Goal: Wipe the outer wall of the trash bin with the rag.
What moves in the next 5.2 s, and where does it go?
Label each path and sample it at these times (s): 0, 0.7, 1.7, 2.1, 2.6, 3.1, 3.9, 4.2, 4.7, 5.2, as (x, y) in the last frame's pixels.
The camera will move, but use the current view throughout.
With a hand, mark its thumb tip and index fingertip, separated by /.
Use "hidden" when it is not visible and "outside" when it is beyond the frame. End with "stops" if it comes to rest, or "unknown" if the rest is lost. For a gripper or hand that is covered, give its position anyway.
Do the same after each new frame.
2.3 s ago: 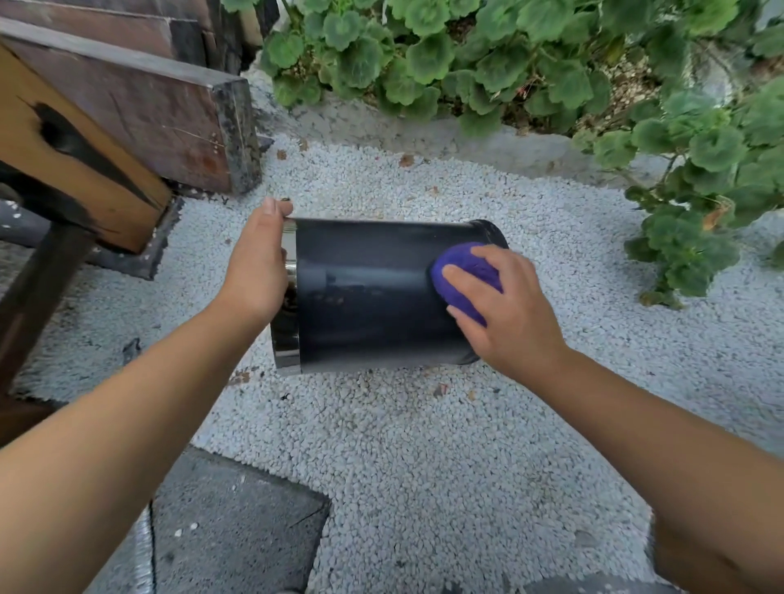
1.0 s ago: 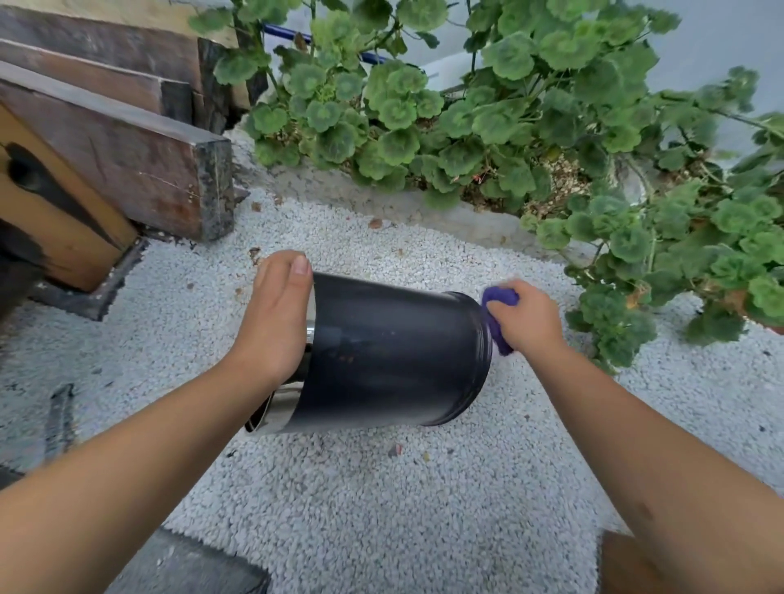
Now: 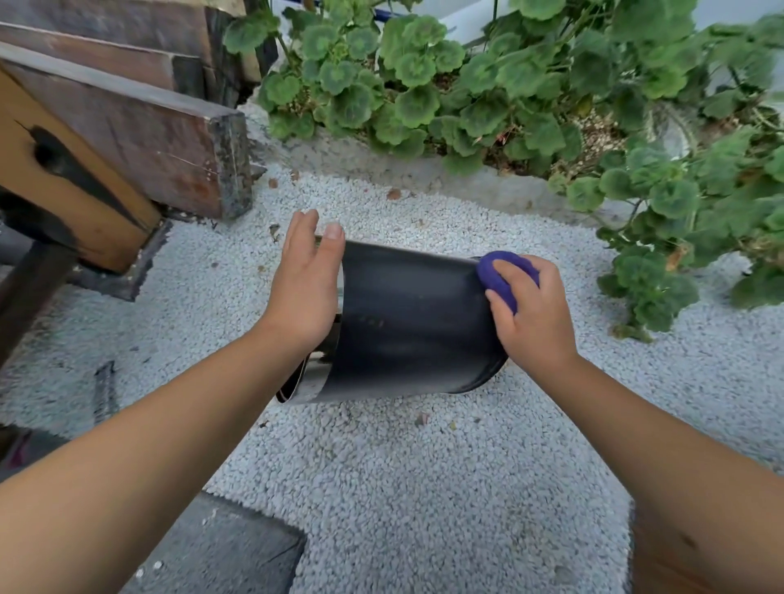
black trash bin with chrome rim: (398, 322) (399, 327) (360, 326) (374, 313) (362, 313) (338, 320) (337, 306) (329, 307) (319, 322) (312, 337)
purple rag: (503, 278) (512, 361) (449, 337) (460, 251) (354, 245) (401, 258) (406, 287) (326, 257) (415, 301) (396, 304)
left hand: (330, 224)/(312, 205) (337, 311)/(371, 297) (298, 323)/(317, 325) (348, 260)/(360, 265) (324, 188)/(369, 225) (357, 320)/(345, 283) (295, 288)/(312, 272) (311, 299)/(335, 251) (265, 273)/(263, 313) (372, 297)/(352, 297)
right hand: (490, 292)/(500, 265) (505, 325)/(499, 327) (450, 316)/(453, 298) (451, 251)/(479, 212) (344, 274)/(338, 220) (396, 254)/(407, 221) (397, 293)/(409, 256) (314, 288)/(303, 249) (413, 269)/(399, 259) (396, 289)/(392, 254)

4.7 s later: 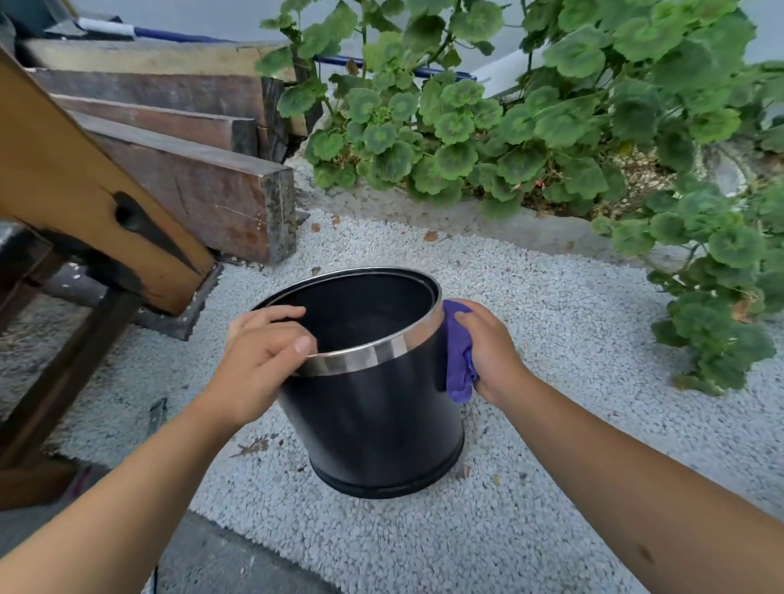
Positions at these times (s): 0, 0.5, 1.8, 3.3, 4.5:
black trash bin with chrome rim: (365, 380) (358, 395) (420, 362) (373, 397) (372, 303)
purple rag: (458, 352) (441, 362) (392, 352) (521, 423) (484, 374)
left hand: (315, 334)/(310, 368) (417, 353)/(397, 354) (377, 278)/(390, 270) (311, 455)/(312, 432) (360, 331)/(346, 284)
right hand: (455, 319)/(441, 309) (440, 346)/(437, 311) (393, 371)/(376, 347) (456, 355)/(452, 346) (487, 292)/(480, 324)

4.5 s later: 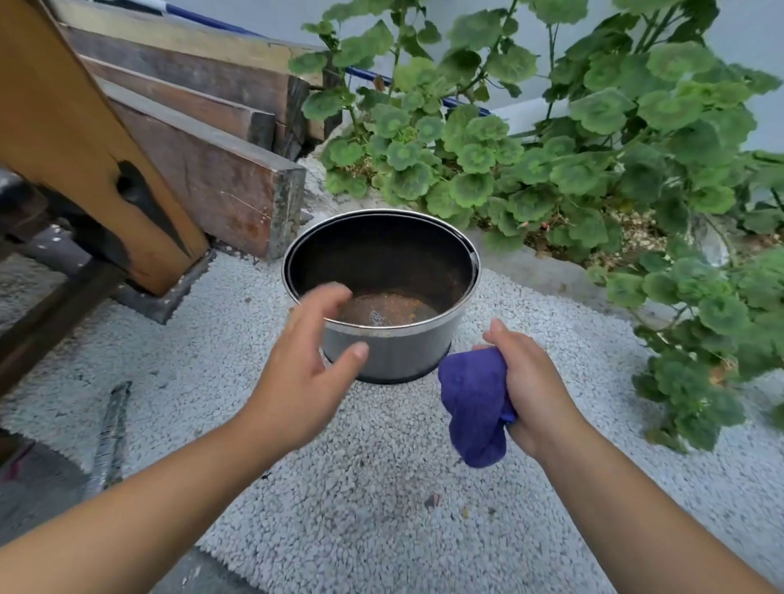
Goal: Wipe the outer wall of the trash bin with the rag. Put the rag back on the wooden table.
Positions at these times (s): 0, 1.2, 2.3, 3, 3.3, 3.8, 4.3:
purple rag: (475, 403) (404, 417) hidden hidden hidden hidden hidden
left hand: (363, 342)/(354, 292) (418, 388)/(404, 394) unknown
right hand: (490, 322)/(478, 353) (423, 412)/(427, 399) unknown

